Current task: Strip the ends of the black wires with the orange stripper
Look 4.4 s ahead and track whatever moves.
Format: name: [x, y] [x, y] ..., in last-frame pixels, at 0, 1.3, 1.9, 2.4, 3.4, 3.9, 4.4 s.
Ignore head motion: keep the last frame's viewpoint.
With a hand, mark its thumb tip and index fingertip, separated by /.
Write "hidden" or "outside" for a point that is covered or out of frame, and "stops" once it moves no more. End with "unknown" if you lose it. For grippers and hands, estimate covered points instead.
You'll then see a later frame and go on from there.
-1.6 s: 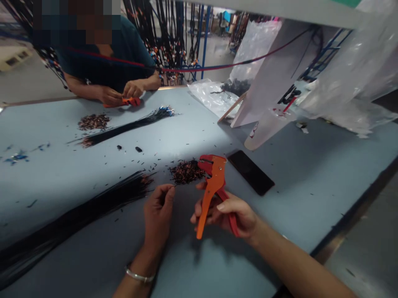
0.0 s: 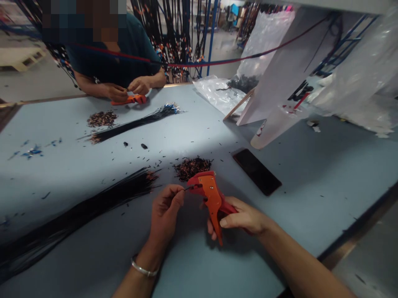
orange and red wire stripper: [213, 198] [213, 201] [213, 201] [212, 201] [211, 200] [211, 198] [220, 188]
right hand: [220, 226]/[204, 211] [213, 221]/[211, 220] [214, 221]/[211, 221] [215, 221]/[210, 221] [210, 215]/[213, 224] [207, 215]/[215, 226] [216, 201]/[221, 213]

